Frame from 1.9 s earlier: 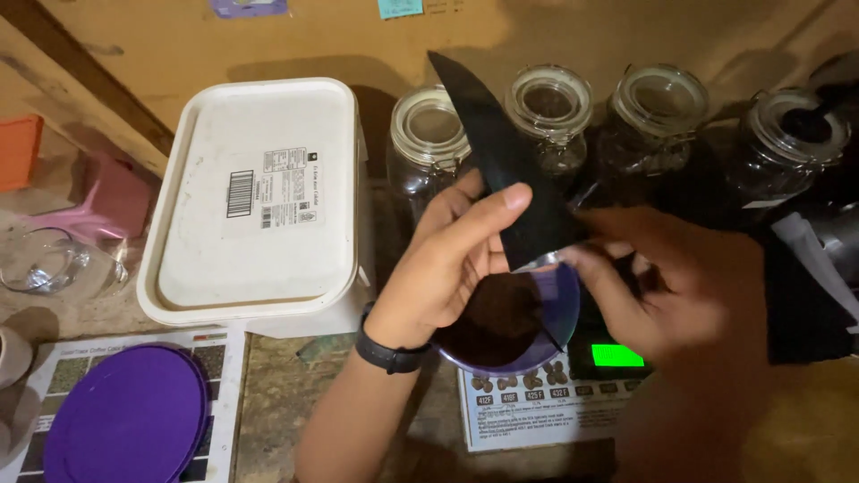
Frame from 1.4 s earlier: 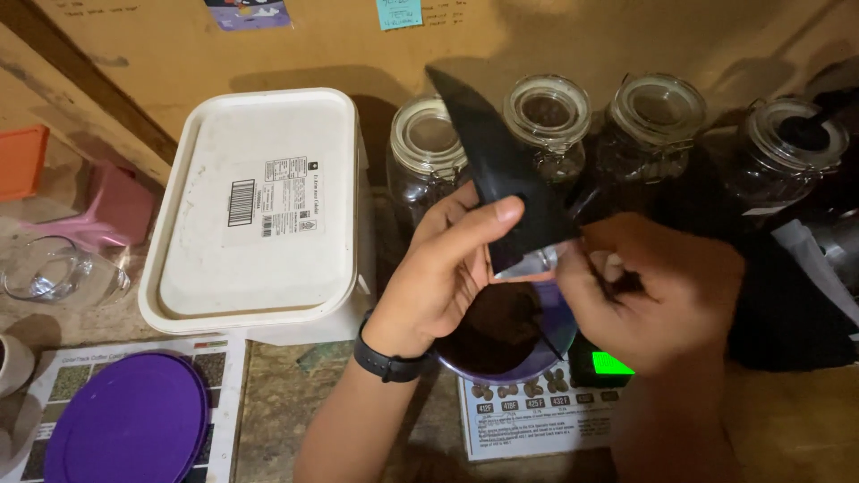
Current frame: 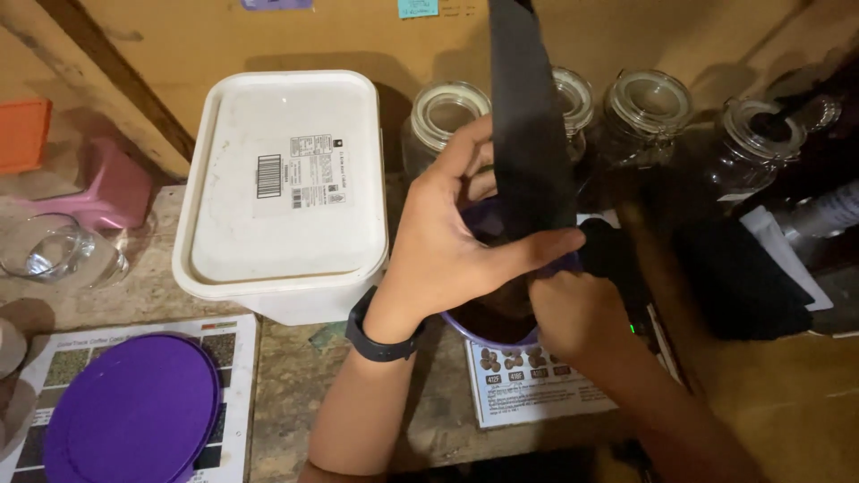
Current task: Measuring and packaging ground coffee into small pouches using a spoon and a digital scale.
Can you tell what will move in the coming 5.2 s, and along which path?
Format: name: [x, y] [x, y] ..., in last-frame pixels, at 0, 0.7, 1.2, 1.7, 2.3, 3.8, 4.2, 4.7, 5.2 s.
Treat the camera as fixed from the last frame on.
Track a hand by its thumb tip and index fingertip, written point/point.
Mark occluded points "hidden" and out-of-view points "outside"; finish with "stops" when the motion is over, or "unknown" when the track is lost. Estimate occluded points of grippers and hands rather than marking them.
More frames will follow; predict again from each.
black foil-lined pouch: [530, 127] [519, 125] [536, 127] [539, 126] [545, 129] [543, 128] [464, 108] [446, 121] [464, 126]
black spoon: hidden hidden hidden hidden hidden [538, 307] [544, 297] [585, 276] [642, 244]
left hand: [572, 238]/[530, 121] [566, 238]/[517, 114] [575, 234]/[528, 112] [576, 230]/[529, 109] [580, 229]/[535, 109] [580, 220]/[533, 115] [521, 161]/[484, 105] [469, 127]/[492, 125] [499, 143]/[501, 137]
right hand: [554, 308]/[555, 316] [521, 280]/[521, 290] [524, 289]/[513, 291] [534, 285]/[526, 292] [527, 298]/[515, 301] [551, 311]/[546, 307] [573, 300]/[567, 295] [631, 280]/[633, 271] [690, 250]/[689, 245]

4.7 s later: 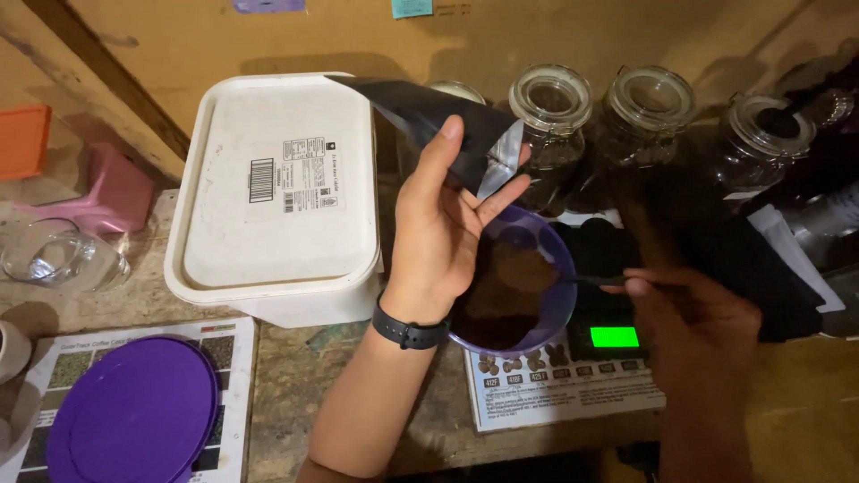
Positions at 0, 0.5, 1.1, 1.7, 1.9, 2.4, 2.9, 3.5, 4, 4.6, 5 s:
black foil-lined pouch: [436, 123] [455, 128] [473, 141] [490, 168] [491, 172] [484, 178] [476, 181] [436, 169] [457, 180] [450, 217] [447, 220]
black spoon: [584, 279] [639, 247] [639, 222] [617, 217] [601, 211] [605, 203] [637, 221] [603, 288] [553, 335] [584, 348] [551, 337]
left hand: [459, 129]/[484, 127] [490, 146]/[495, 139] [516, 157]/[488, 177] [534, 173]/[500, 217] [526, 175]/[531, 188] [508, 182]/[529, 183] [486, 183]/[523, 160] [442, 171]/[476, 146] [441, 174]/[484, 153] [464, 215]/[486, 209] [470, 237]/[489, 232]
right hand: [632, 283]/[634, 274] [691, 253]/[690, 248] [682, 226]/[681, 225] [635, 208]/[632, 203] [610, 211]/[601, 199] [642, 199]/[632, 198] [711, 244]/[693, 240] [669, 297]/[659, 303] [571, 338]/[560, 333] [592, 353]/[583, 348] [566, 345]/[550, 335]

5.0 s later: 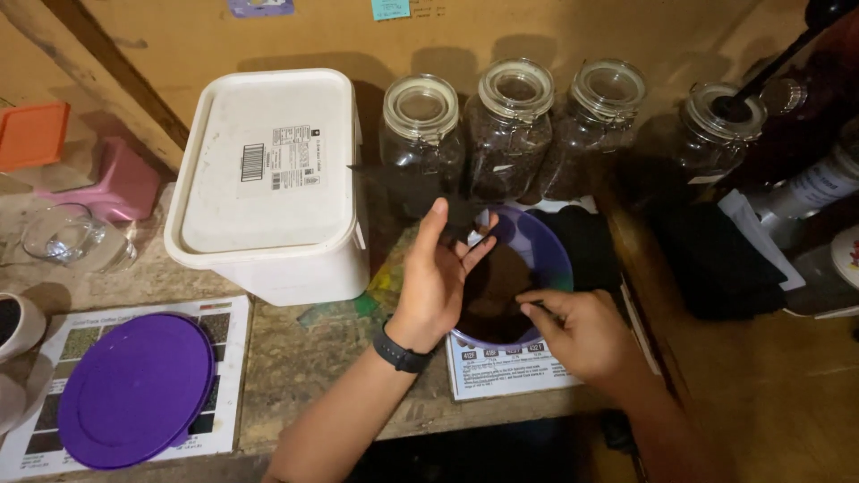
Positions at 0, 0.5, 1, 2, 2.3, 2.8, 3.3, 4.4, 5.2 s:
black foil-lined pouch: [423, 196] [429, 202] [428, 203] [450, 223] [450, 227] [448, 225] [442, 224] [450, 223] [462, 229]
black spoon: [521, 305] [513, 309] [530, 297] [529, 261] [521, 263] [520, 299] [527, 305] [521, 265] [546, 302]
left hand: [442, 210]/[463, 208] [446, 212]/[477, 217] [448, 213]/[464, 224] [460, 218]/[482, 230] [446, 216]/[469, 210] [444, 216]/[472, 217] [444, 222]/[474, 219] [450, 220]/[481, 217] [449, 223]/[492, 229]
right hand: [533, 311]/[520, 303] [522, 315]/[506, 306] [556, 301]/[540, 293] [546, 285]/[538, 260] [577, 320]/[547, 293] [544, 315]/[530, 300] [549, 303]/[537, 294] [545, 289]/[540, 268] [562, 319]/[557, 297]

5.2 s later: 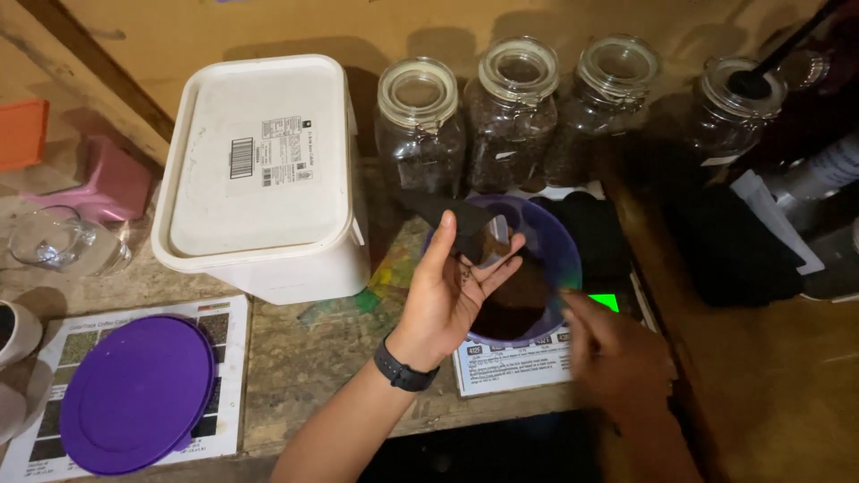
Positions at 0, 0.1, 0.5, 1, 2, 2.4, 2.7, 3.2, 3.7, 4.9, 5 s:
black foil-lined pouch: [463, 225] [466, 223] [498, 241] [517, 252] [547, 233] [544, 244] [542, 254] [542, 239] [561, 234] [648, 196] [646, 198]
left hand: [450, 219]/[495, 225] [454, 220]/[497, 226] [483, 234]/[531, 239] [475, 220]/[555, 263] [498, 291]/[542, 305] [489, 305]/[527, 325] [508, 269]/[513, 258] [511, 231]/[504, 218] [517, 225]/[519, 225] [615, 209]/[616, 210] [617, 207]/[618, 209]
right hand: [570, 315]/[565, 293] [545, 316]/[552, 289] [554, 288]/[558, 272] [571, 270]/[565, 264] [598, 247]/[595, 247] [596, 246]/[594, 241] [598, 243]/[594, 238] [594, 242]/[588, 244] [614, 237]/[609, 229] [670, 218]/[669, 229] [677, 214]/[676, 224]

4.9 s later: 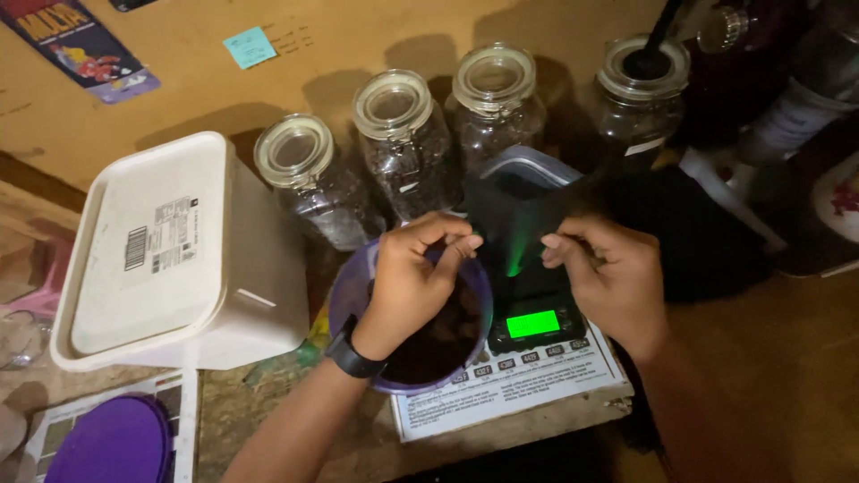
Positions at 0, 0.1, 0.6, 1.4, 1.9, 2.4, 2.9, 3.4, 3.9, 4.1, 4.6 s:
black foil-lined pouch: [518, 215] [519, 217] [516, 228] [575, 187] [562, 192] [556, 194] [522, 221] [517, 235] stops
left hand: [481, 236]/[480, 238] [486, 233]/[485, 236] [483, 252]/[477, 244] [500, 270]/[490, 252] [598, 372]/[565, 316] [609, 372]/[567, 315] [614, 398]/[580, 391] [605, 412]/[576, 396] [606, 408]/[578, 392] [605, 410]/[579, 391] [598, 406]/[573, 389]
right hand: [554, 232]/[553, 244] [562, 226]/[561, 237] [555, 230]/[552, 234] [603, 209]/[601, 223] [598, 215]/[613, 229] [592, 216]/[606, 230] [558, 236]/[569, 247] [551, 255]/[547, 251] [550, 259]/[550, 250] stops

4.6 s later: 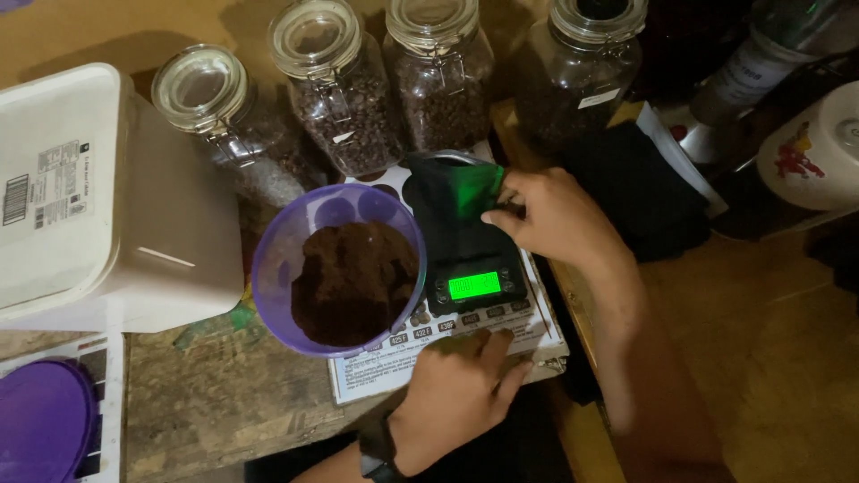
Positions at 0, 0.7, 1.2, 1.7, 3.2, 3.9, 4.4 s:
black foil-lined pouch: [455, 190] [464, 186] [477, 187] [356, 199] [161, 194] [203, 205] [210, 205]
black spoon: [391, 301] hidden hidden hidden hidden [385, 259] [389, 251]
left hand: [525, 366]/[503, 349] [380, 293]/[364, 263] [344, 287]/[301, 195] [291, 268]/[187, 111] [220, 254]/[96, 125] [245, 254]/[151, 131] [248, 257]/[163, 136]
right hand: [487, 220]/[490, 206] [484, 210]/[509, 220] [472, 240]/[487, 232] [394, 258]/[384, 206] [391, 263]/[401, 266] [449, 265]/[442, 250] [448, 258]/[441, 244]

